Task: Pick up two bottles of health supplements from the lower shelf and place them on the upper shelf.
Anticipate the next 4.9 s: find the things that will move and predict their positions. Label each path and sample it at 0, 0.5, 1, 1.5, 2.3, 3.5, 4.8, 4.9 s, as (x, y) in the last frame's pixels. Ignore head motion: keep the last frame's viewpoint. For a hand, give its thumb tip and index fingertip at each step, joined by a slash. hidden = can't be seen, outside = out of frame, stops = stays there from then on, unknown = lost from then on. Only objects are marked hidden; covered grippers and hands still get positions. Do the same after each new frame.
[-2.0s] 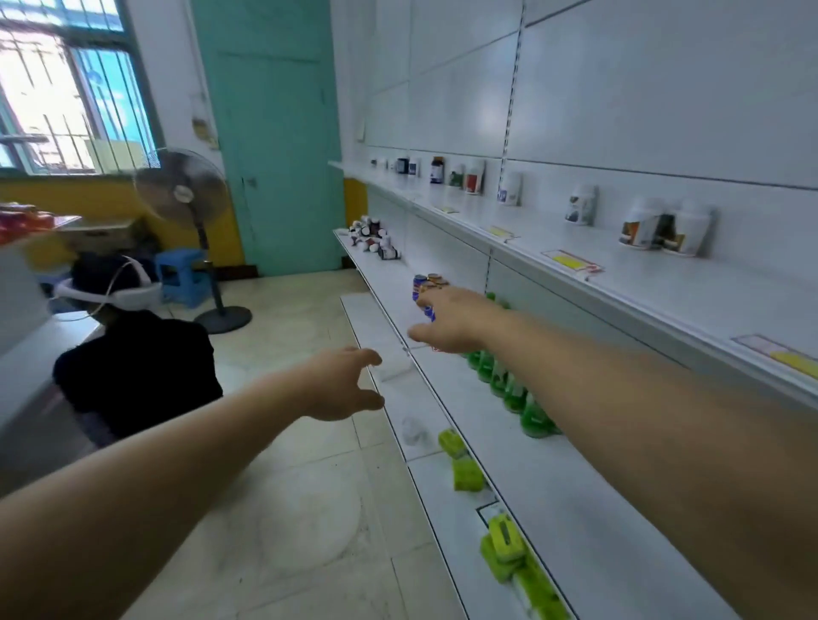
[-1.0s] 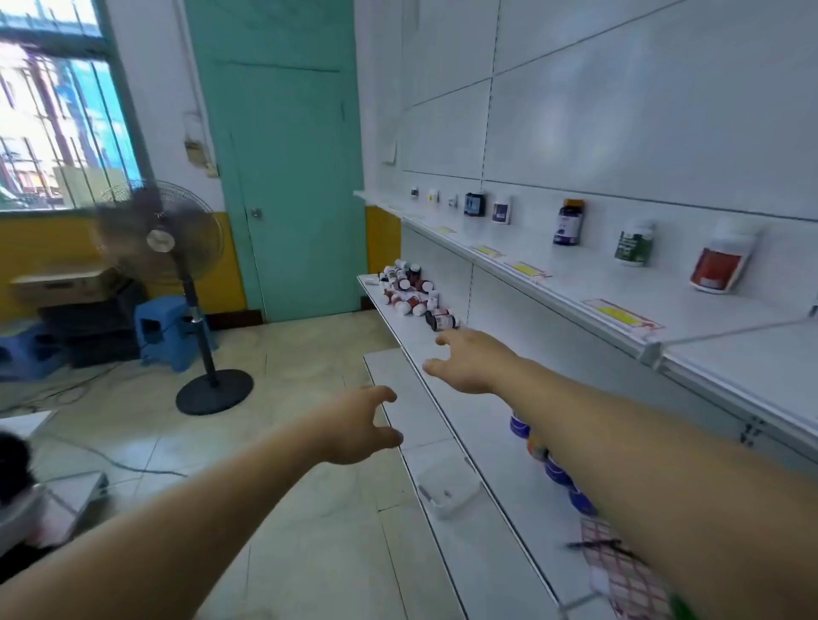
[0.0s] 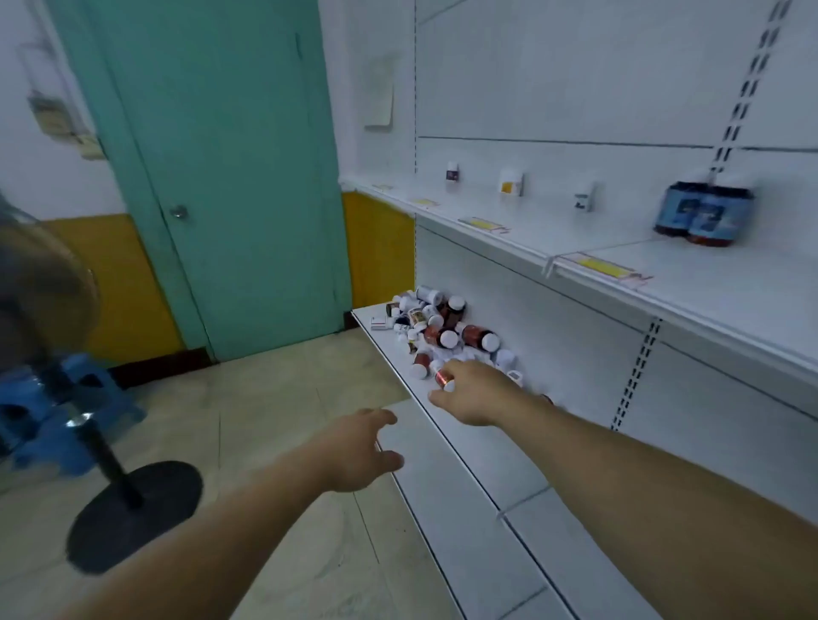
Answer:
white bottle with red label: (421, 364) (421, 364) (423, 358) (403, 346) (391, 286) hidden hidden hidden
white bottle with red label: (442, 375) (442, 375) (441, 373) (428, 356) (390, 309) hidden hidden hidden
left hand: (404, 454)/(395, 410) (387, 371)/(387, 360) (429, 349)/(421, 351) (393, 339)/(404, 338) (379, 275)/(400, 279) unknown
right hand: (430, 392)/(444, 371) (428, 351)/(442, 351) (437, 372)/(450, 364) (421, 352)/(429, 358) (380, 288)/(412, 306) unknown

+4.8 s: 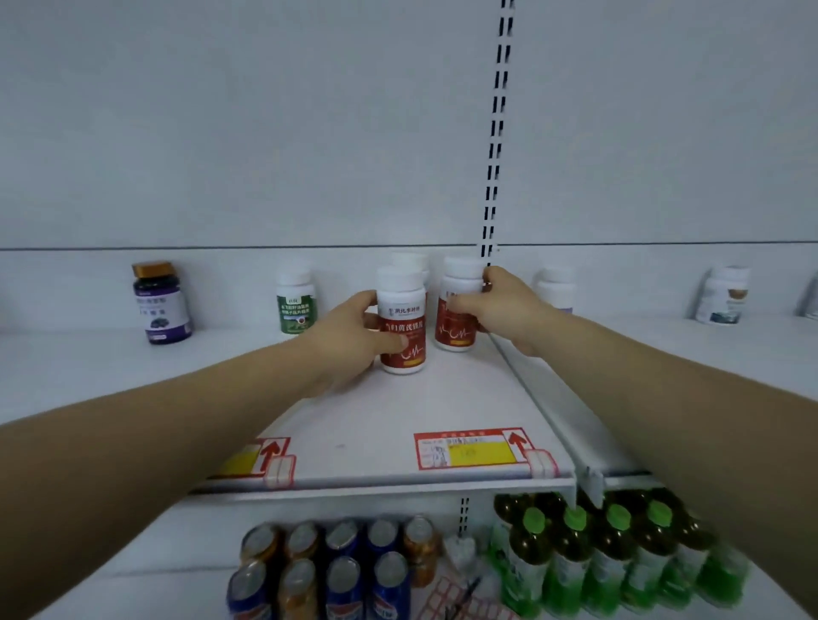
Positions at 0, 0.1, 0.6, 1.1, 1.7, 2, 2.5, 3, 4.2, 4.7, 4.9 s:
white bottle with red label: (401, 320) (409, 312) (419, 306) (422, 305) (422, 312) stops
left hand: (409, 341)/(395, 297) (415, 332)/(401, 292) (423, 327)/(408, 291) (437, 329)/(406, 286) (121, 381)/(96, 300) unknown
right hand: (444, 304)/(460, 280) (440, 300)/(455, 276) (446, 296)/(461, 266) (464, 267)/(472, 233) (133, 249)/(168, 208) outside unknown

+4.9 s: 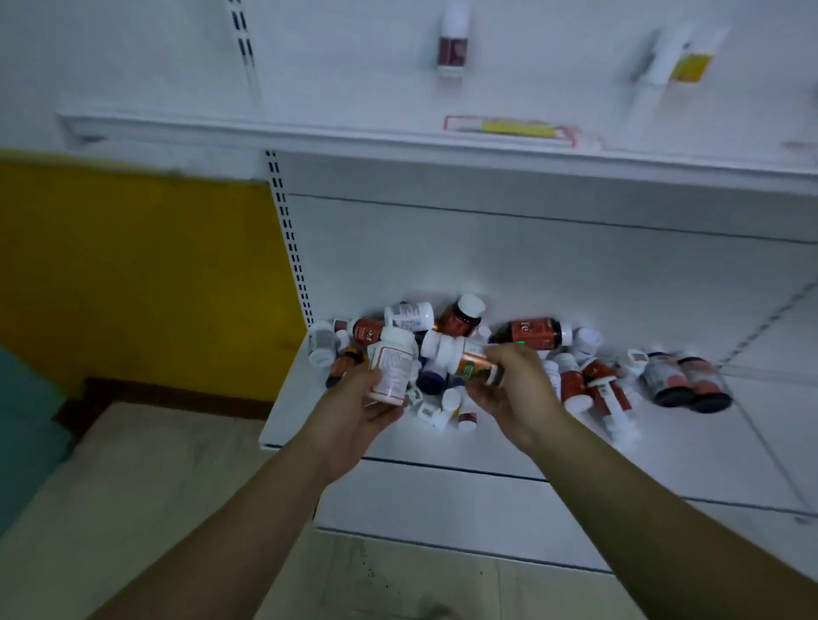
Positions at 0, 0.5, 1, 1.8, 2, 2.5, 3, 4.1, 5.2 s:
white bottle with orange and green label: (391, 366) (645, 374) hidden hidden hidden hidden hidden outside outside
white bottle with orange and green label: (468, 360) outside hidden hidden hidden hidden hidden outside outside
left hand: (381, 371)/(393, 359) (692, 394)/(701, 357) unknown
right hand: (481, 349)/(480, 347) outside unknown

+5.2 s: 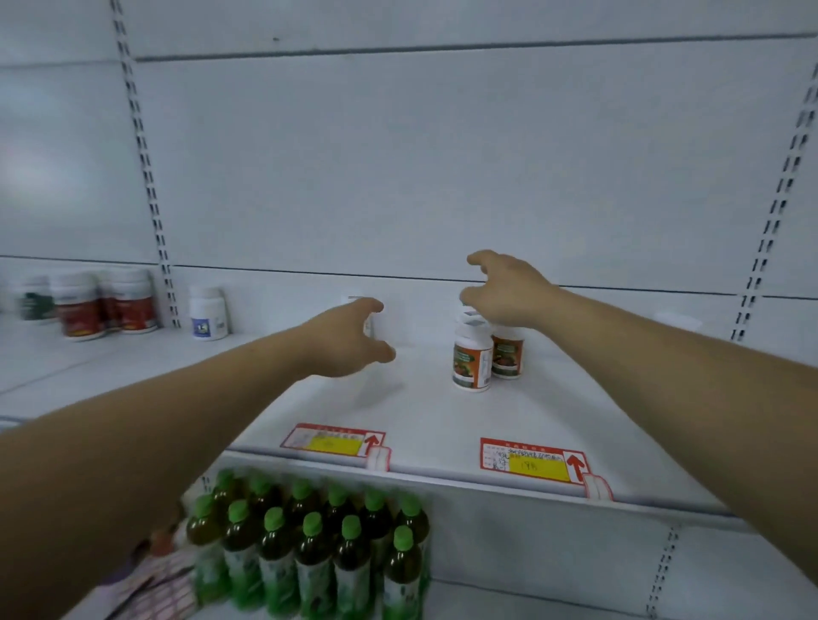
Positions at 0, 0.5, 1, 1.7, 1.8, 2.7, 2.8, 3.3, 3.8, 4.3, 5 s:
left hand: (396, 349)/(382, 301) outside outside outside outside outside outside outside outside outside outside
right hand: (463, 291)/(469, 254) outside outside outside outside outside outside outside outside outside outside

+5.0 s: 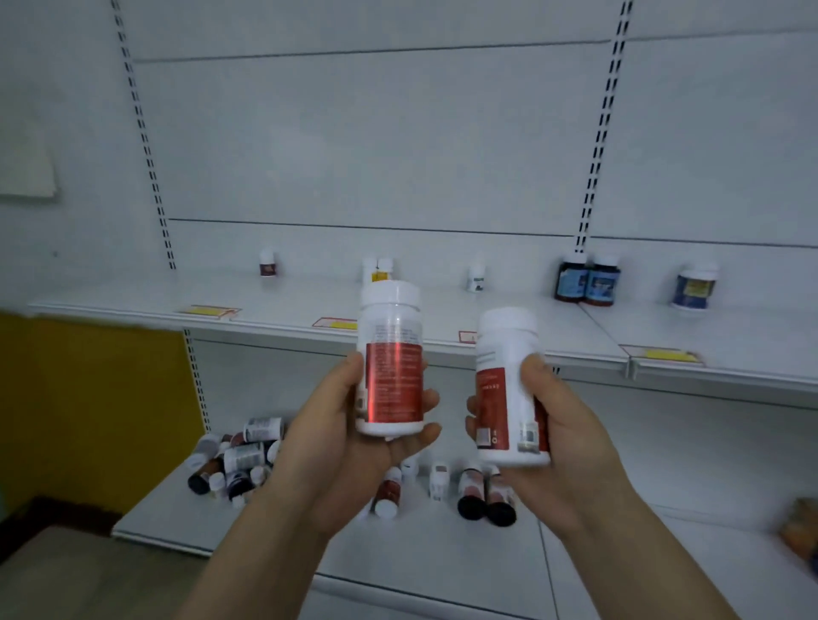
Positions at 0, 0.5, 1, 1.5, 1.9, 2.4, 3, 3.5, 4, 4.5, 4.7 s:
white bottle with red label: (390, 359) (550, 383) (681, 395) outside outside outside outside outside outside outside outside
white bottle with red label: (511, 386) (670, 414) outside outside hidden outside outside outside outside outside outside
left hand: (365, 353)/(415, 357) (544, 376)/(575, 382) (674, 402)/(684, 366) outside outside outside outside outside outside outside outside
right hand: (523, 357)/(474, 361) (710, 393)/(630, 384) outside/(796, 412) outside unknown

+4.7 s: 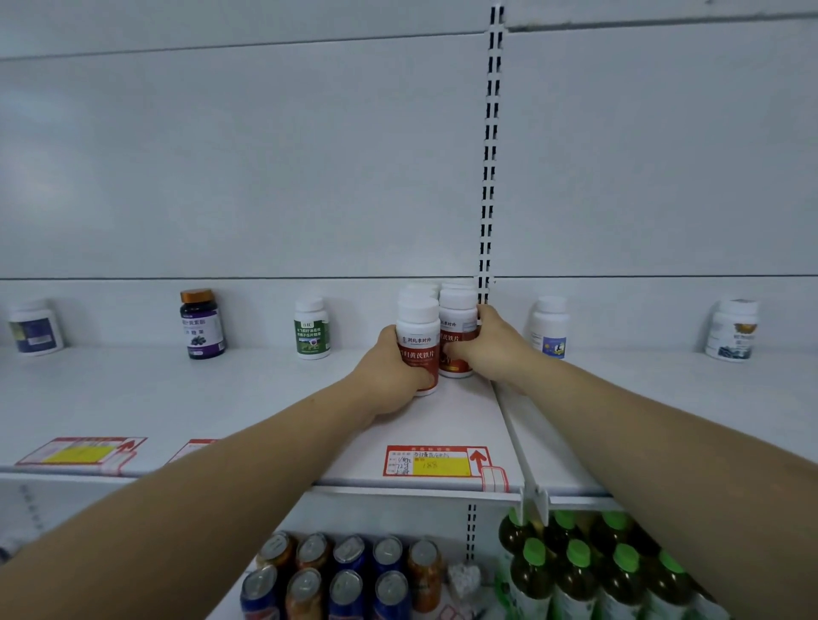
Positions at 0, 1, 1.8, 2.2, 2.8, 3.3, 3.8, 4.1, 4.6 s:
left hand: (433, 379)/(414, 336) (49, 457)/(60, 378) outside outside outside outside outside outside outside
right hand: (445, 349)/(463, 313) (89, 318)/(136, 262) outside outside outside outside outside outside outside

